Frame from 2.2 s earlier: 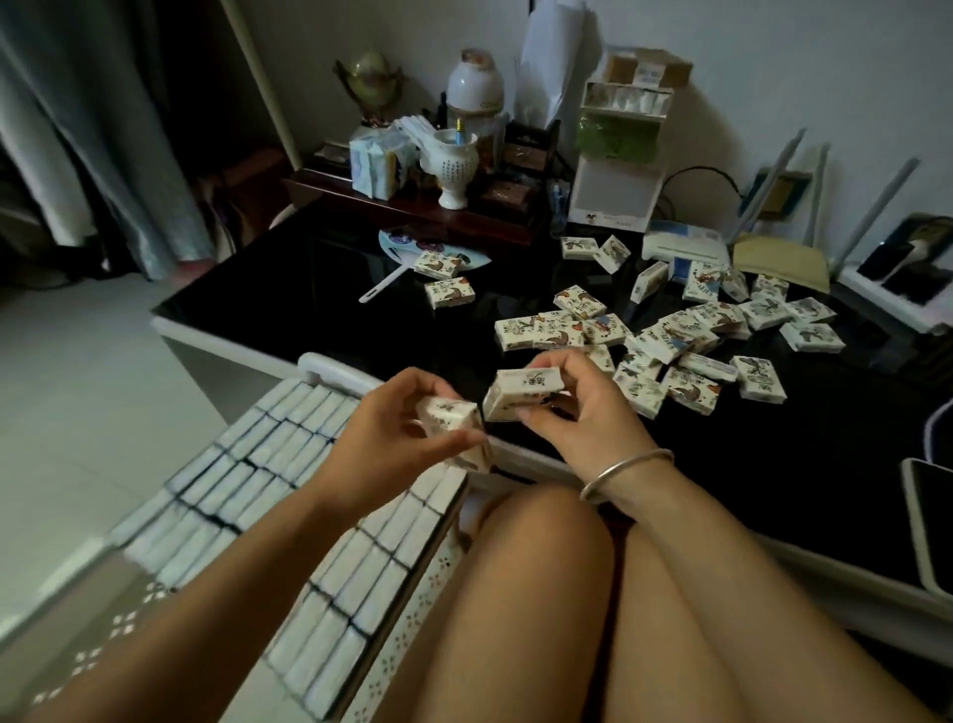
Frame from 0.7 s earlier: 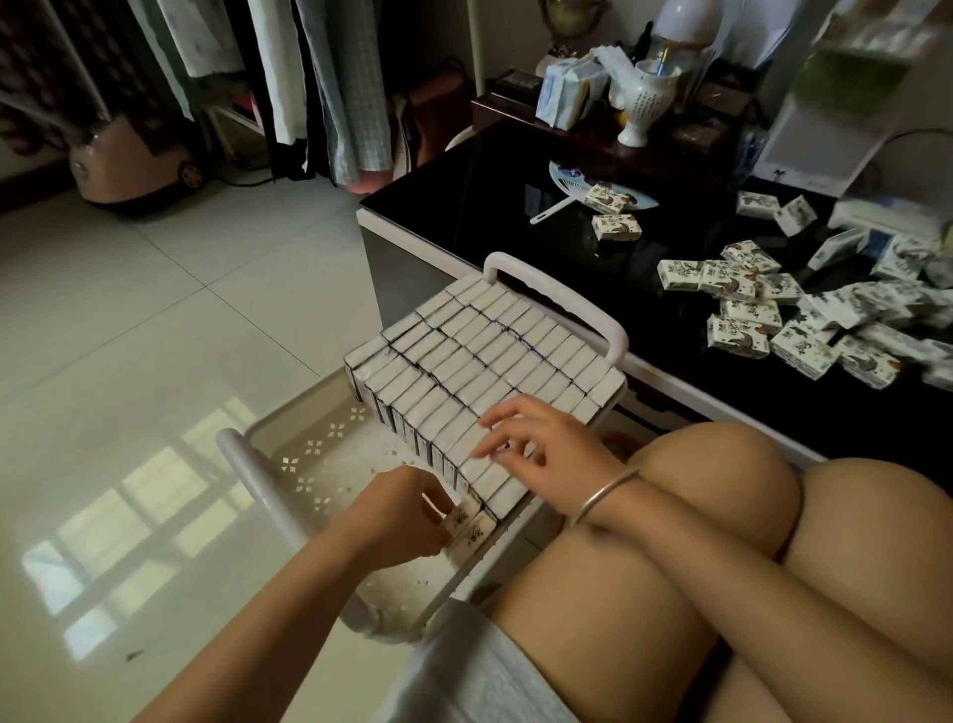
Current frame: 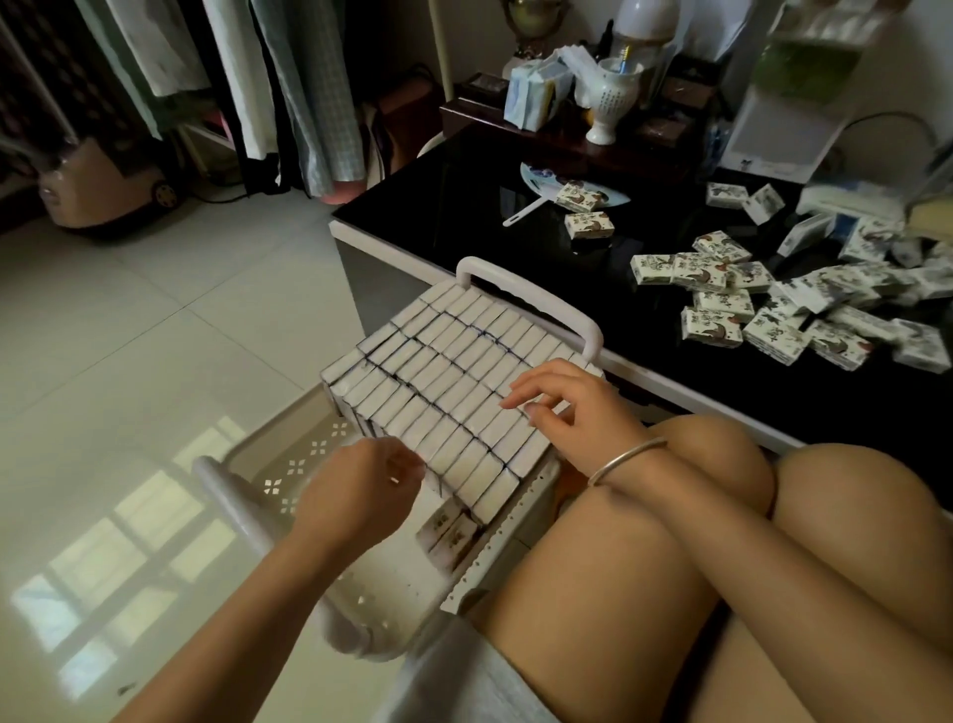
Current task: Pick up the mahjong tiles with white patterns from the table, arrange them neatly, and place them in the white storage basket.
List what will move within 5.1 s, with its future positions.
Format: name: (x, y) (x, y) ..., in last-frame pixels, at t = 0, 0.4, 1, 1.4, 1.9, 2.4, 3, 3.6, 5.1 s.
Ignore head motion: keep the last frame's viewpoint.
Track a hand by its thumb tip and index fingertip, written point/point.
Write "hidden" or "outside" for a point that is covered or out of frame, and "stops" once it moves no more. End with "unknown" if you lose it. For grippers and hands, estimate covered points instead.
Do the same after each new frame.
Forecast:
white patterned tile pack: (712, 328) (712, 328) (709, 336) (701, 341) (665, 303) (397, 377) (385, 483) (417, 498) hidden
white patterned tile pack: (776, 335) (777, 345) (778, 358) (776, 363) (727, 311) (471, 396) (410, 511) (430, 513) hidden
left hand: (421, 463)/(425, 461) (664, 366)/(674, 369) (697, 358)/(701, 320) (702, 353)/(679, 312) (662, 333)/(664, 264) (402, 400)/(409, 328) (395, 506)/(411, 445) (406, 501)/(419, 481) (672, 323)/(681, 307)
right hand: (528, 404)/(502, 406) (748, 347)/(727, 334) (786, 359)/(789, 349) (762, 377)/(782, 333) (698, 335)/(727, 272) (453, 405)/(472, 367) (385, 551)/(421, 498) (398, 543)/(427, 438) (738, 339)/(739, 306)

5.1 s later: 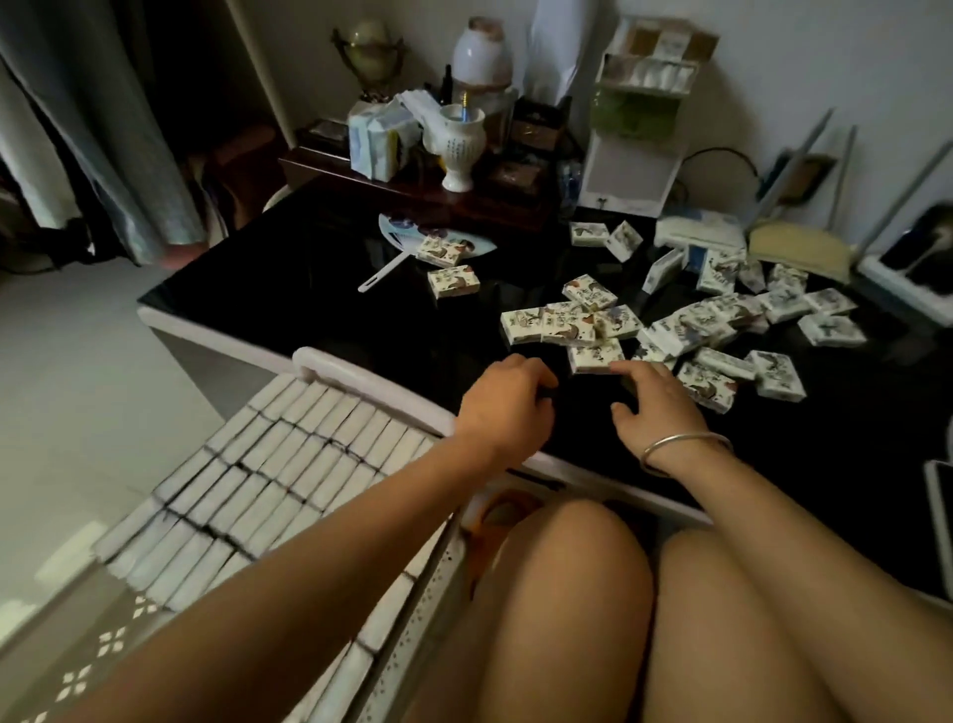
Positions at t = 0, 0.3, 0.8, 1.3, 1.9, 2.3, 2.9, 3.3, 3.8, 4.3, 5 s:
white patterned tile pack: (566, 322) (574, 326) (546, 331) (445, 373) (69, 645) (132, 704) (196, 682) (200, 681) (146, 719) stops
white patterned tile pack: (594, 356) (587, 357) (594, 386) (516, 395) (134, 701) (169, 708) (200, 715) (204, 716) outside stops
white patterned tile pack: hidden hidden (571, 322) (571, 322) (571, 322) (571, 322) (571, 322) (571, 322) (571, 322) (571, 322) (572, 341)
left hand: (542, 398)/(551, 376) (554, 338)/(555, 291) (553, 358)/(543, 309) (446, 398)/(426, 316) (100, 667)/(109, 564) (176, 712)/(203, 610) (188, 691)/(202, 652) (221, 698)/(212, 655) (244, 565)/(228, 580) (520, 388)/(535, 382) (526, 361)/(507, 317)
right hand: (614, 403)/(610, 364) (603, 393)/(595, 342) (583, 401)/(596, 365) (497, 420)/(519, 360) (113, 715)/(158, 615) outside/(199, 654) outside/(214, 620) outside/(234, 616) (303, 538)/(317, 509) (591, 383)/(592, 345) (568, 344)/(573, 330)

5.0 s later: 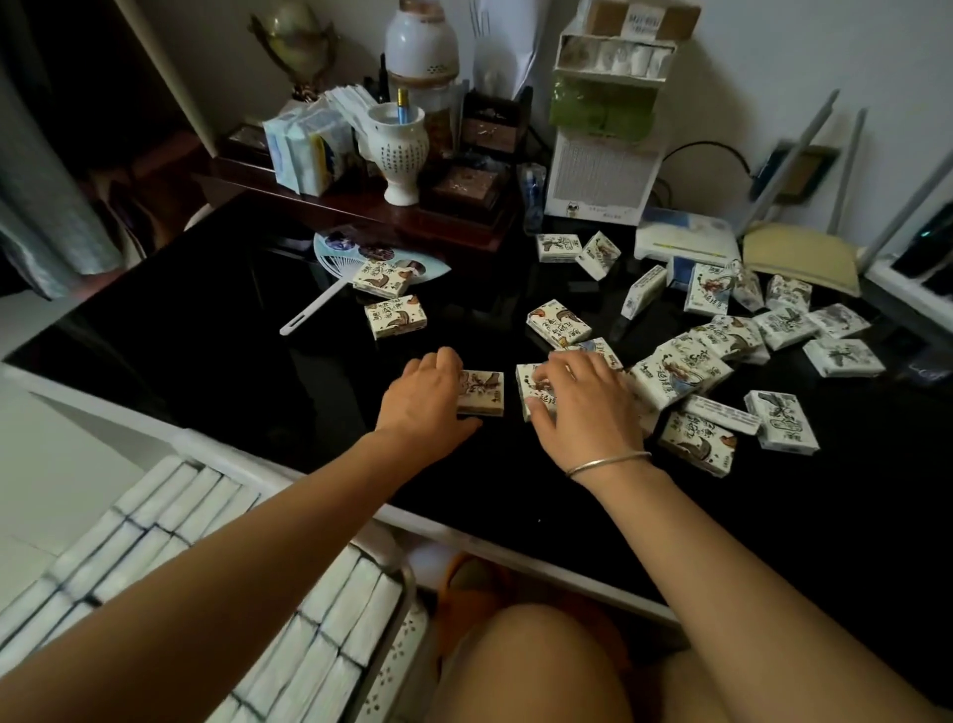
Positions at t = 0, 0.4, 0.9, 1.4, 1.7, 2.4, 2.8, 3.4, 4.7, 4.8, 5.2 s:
white patterned tile pack: (476, 392) (464, 395) (247, 502) outside outside outside outside outside hidden hidden hidden
white patterned tile pack: (536, 389) (523, 416) (360, 496) outside outside outside outside outside hidden hidden hidden
white patterned tile pack: (395, 316) (395, 316) (395, 316) (395, 316) (395, 316) (395, 316) (395, 316) (395, 316) (394, 312) (400, 322) (430, 365)
white patterned tile pack: (594, 353) (594, 353) (594, 353) (594, 353) (594, 353) (594, 353) (594, 353) (594, 353) (571, 362) (542, 378) (493, 403)
left hand: (481, 415)/(458, 361) (468, 413)/(448, 359) (244, 525)/(229, 436) outside outside outside outside outside (422, 359)/(414, 305) (421, 360)/(423, 318) (443, 387)/(416, 318)
right hand: (530, 396)/(536, 376) (516, 423)/(522, 387) (329, 519)/(358, 428) outside outside outside outside outside (528, 403)/(560, 349) (520, 405)/(528, 359) (502, 415)/(505, 336)

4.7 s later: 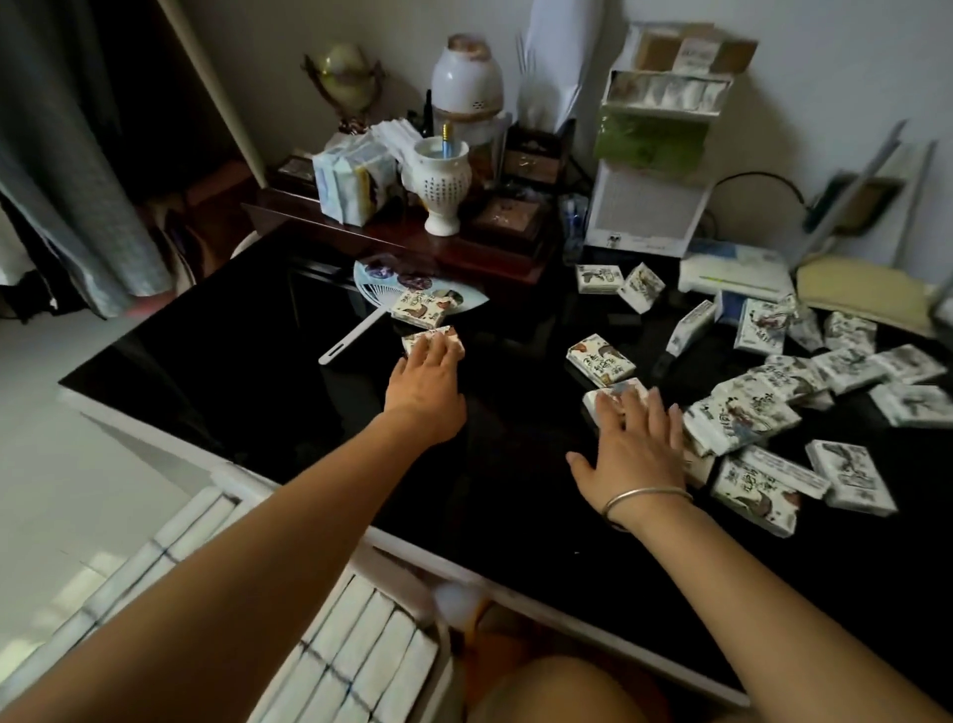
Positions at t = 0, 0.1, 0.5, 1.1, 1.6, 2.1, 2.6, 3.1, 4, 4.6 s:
white patterned tile pack: (432, 343) (437, 354) (467, 400) (432, 415) (200, 656) outside outside outside outside hidden
white patterned tile pack: (614, 401) (584, 417) (532, 443) (520, 458) (264, 598) outside outside outside outside outside
left hand: (458, 392)/(452, 336) (457, 393)/(460, 350) (480, 423)/(454, 351) (435, 442)/(424, 376) (227, 699)/(216, 555) outside outside outside outside (131, 642)/(137, 657)
right hand: (568, 444)/(602, 387) (561, 446)/(569, 397) (542, 458)/(548, 374) (523, 482)/(528, 421) (260, 662)/(245, 525) outside outside outside outside outside/(225, 586)

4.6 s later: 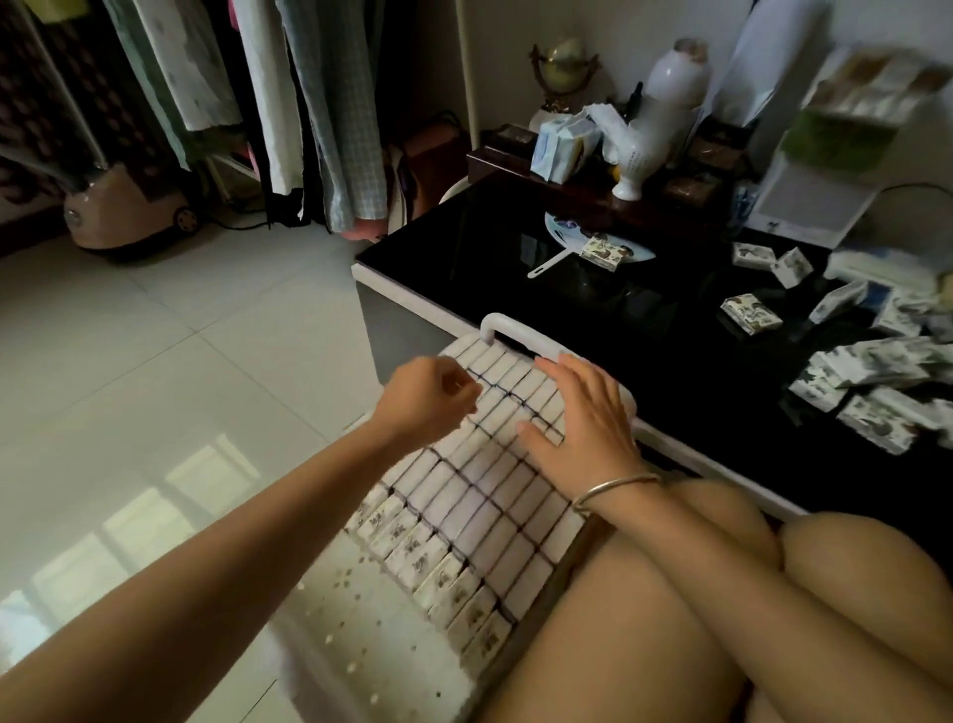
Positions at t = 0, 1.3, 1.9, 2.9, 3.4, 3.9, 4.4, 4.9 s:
white patterned tile pack: (605, 253) (668, 344) (602, 360) (301, 441) (313, 453) (336, 456) stops
white patterned tile pack: (750, 313) (726, 363) (708, 379) (405, 434) (338, 475) stops
left hand: (475, 383)/(472, 395) (665, 352)/(681, 315) (597, 377)/(604, 314) (309, 463)/(306, 403) (300, 470)/(341, 425) (329, 466)/(327, 450) (335, 486)/(336, 461) (335, 468)/(324, 448)
right hand: (518, 421)/(538, 361) (721, 384)/(740, 332) (680, 404)/(721, 324) (376, 462)/(415, 399) (328, 472)/(354, 444) (327, 504)/(384, 403) (313, 510)/(366, 393) (344, 492)/(389, 380)

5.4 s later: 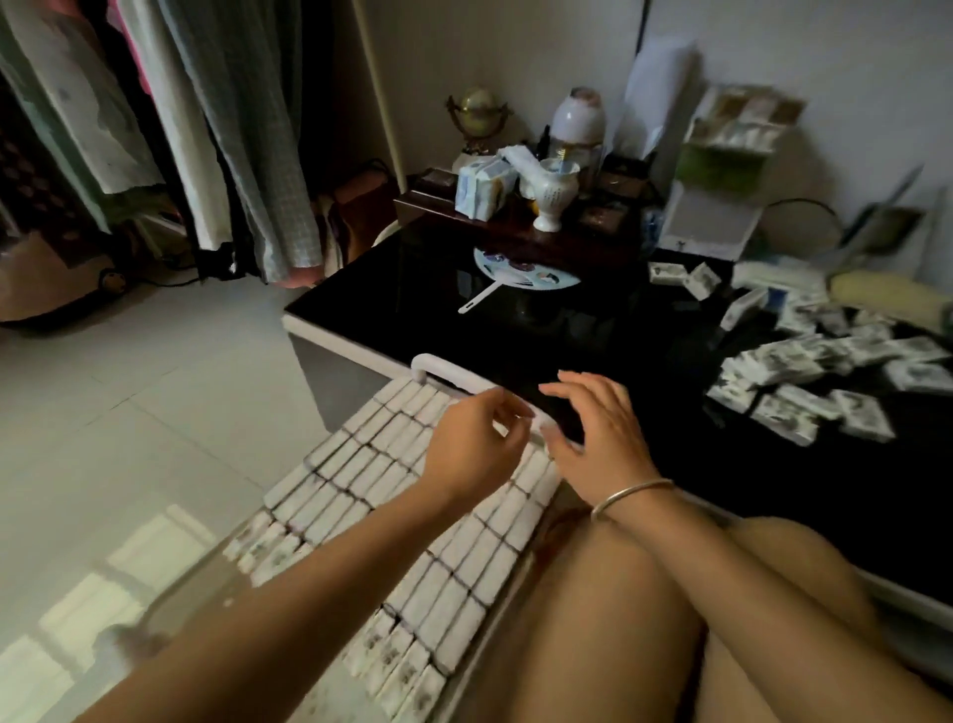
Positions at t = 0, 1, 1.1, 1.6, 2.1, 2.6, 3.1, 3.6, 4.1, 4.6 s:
white patterned tile pack: (731, 394) (735, 399) (734, 397) (679, 391) (436, 424) (220, 497) (221, 520) (243, 517) (239, 523) (249, 532)
white patterned tile pack: (785, 419) (783, 416) (779, 417) (751, 412) (471, 420) (322, 483) (303, 506) (310, 511) stops
left hand: (526, 415)/(531, 411) (750, 417)/(712, 400) (748, 413)/(710, 390) (688, 409)/(650, 361) (444, 435)/(459, 411) (224, 492)/(205, 492) (229, 512)/(214, 515) (253, 522)/(230, 536) (235, 512)/(215, 554) (253, 529)/(243, 582)
right hand: (544, 422)/(543, 392) (763, 441)/(798, 419) (755, 440)/(789, 418) (723, 433)/(761, 394) (447, 453)/(467, 382) (318, 508)/(338, 436) (301, 538)/(325, 463) stops

